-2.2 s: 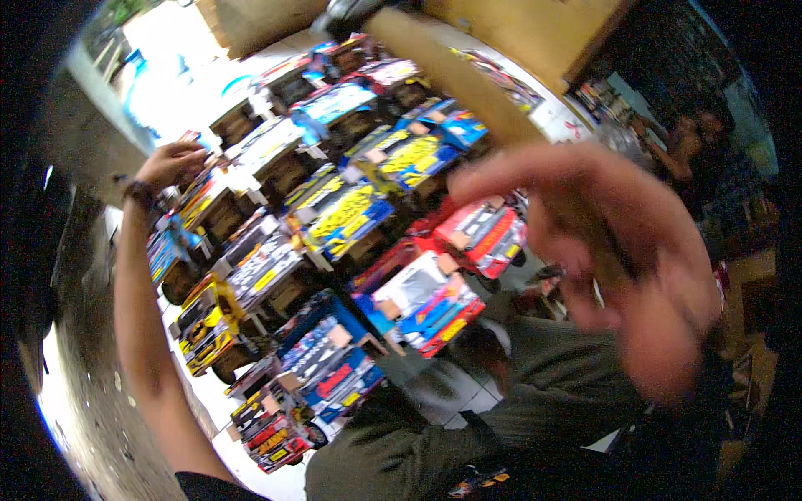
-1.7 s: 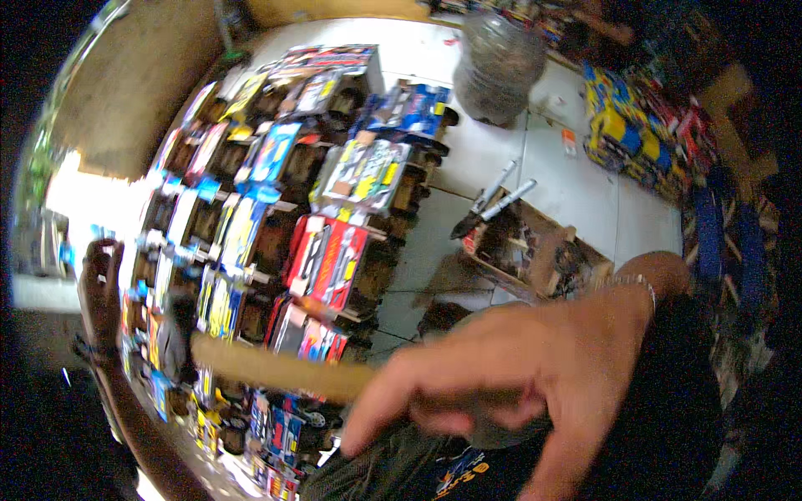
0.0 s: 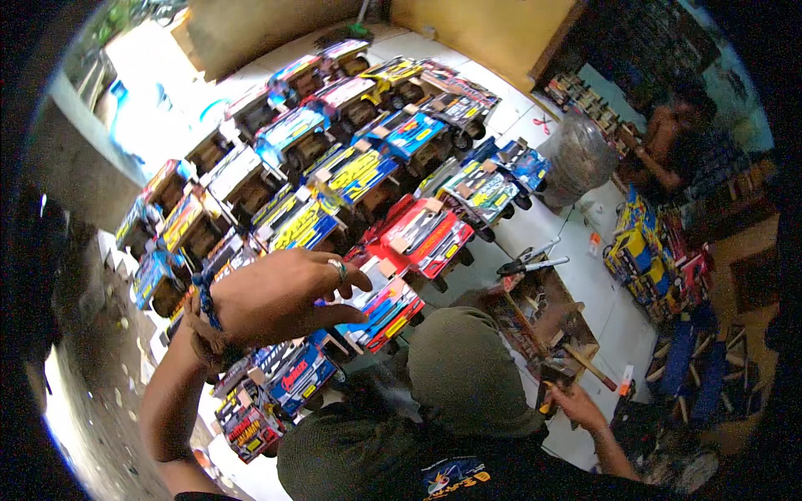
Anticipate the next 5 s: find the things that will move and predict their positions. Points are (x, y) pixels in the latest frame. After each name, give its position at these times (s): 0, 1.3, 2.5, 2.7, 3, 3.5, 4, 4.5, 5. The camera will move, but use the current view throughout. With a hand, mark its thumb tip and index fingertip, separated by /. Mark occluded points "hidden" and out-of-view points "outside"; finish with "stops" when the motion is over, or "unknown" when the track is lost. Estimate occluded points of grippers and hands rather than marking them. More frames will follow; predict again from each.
metal staple gun with yellow trim: (551, 391) (456, 251) (412, 249) (415, 249) (416, 243) (411, 246) (420, 246) (415, 246) (412, 246)
left hand: (361, 319)/(362, 294) (447, 272)/(430, 282) (439, 246)/(402, 268) (444, 246)/(406, 266) (442, 250)/(407, 258) (431, 262)/(400, 254) (438, 264)/(407, 249) (433, 263)/(404, 247) (435, 260)/(402, 262)
right hand: (549, 388)/(553, 392) (536, 314)/(497, 270) (458, 264)/(430, 198) (457, 264)/(432, 202) (458, 264)/(435, 204) (459, 265)/(431, 204) stops

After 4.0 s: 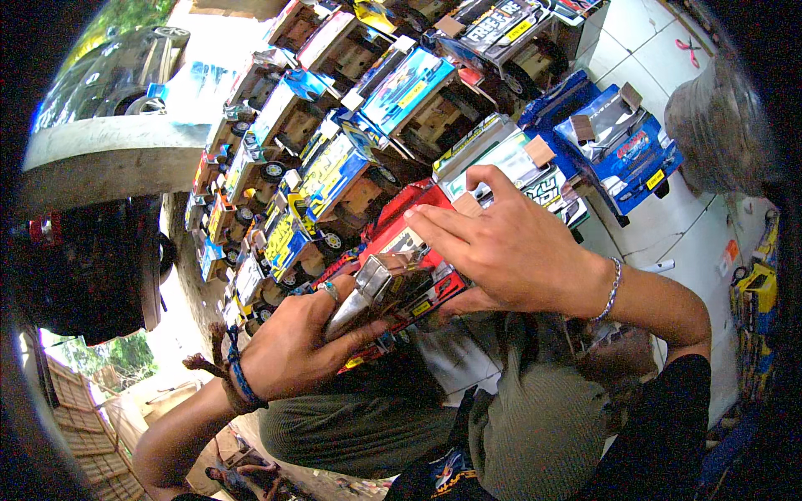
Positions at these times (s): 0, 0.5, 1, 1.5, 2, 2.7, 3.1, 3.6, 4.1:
metal staple gun with yellow trim: (381, 291) (374, 290) (377, 284) (375, 273) (381, 268) (332, 311) (332, 301) (330, 295) (335, 293)
left hand: (381, 331)/(371, 287) (377, 327)/(369, 282) (386, 320)/(369, 298) (401, 294)/(379, 297) (395, 297)/(368, 300) (343, 347)/(330, 328) (343, 337)/(325, 316) (334, 332)/(305, 309) (329, 323)/(300, 309)
right hand: (453, 304)/(428, 215) (455, 308)/(425, 218) (454, 307)/(423, 218) (455, 301)/(422, 215) (454, 297)/(425, 212) (431, 328)/(369, 257) (425, 329)/(371, 267) (422, 316)/(373, 263) (419, 318)/(373, 263)

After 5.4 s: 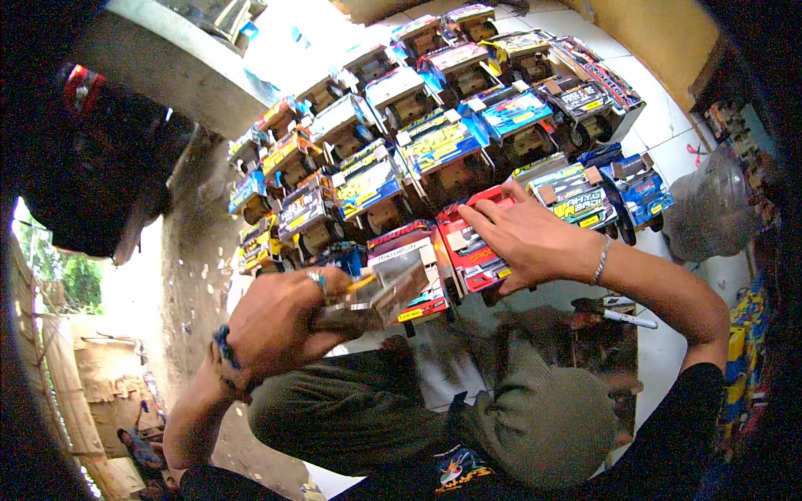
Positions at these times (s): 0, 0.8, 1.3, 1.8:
metal staple gun with yellow trim: (376, 293) (429, 389) hidden hidden
left hand: (347, 329)/(338, 292) (420, 397)/(419, 372) (438, 362)/(436, 348) (446, 339)/(444, 329)
right hand: (507, 294)/(469, 207) (497, 282)/(465, 210) (630, 425)/(631, 427) (608, 412)/(611, 414)

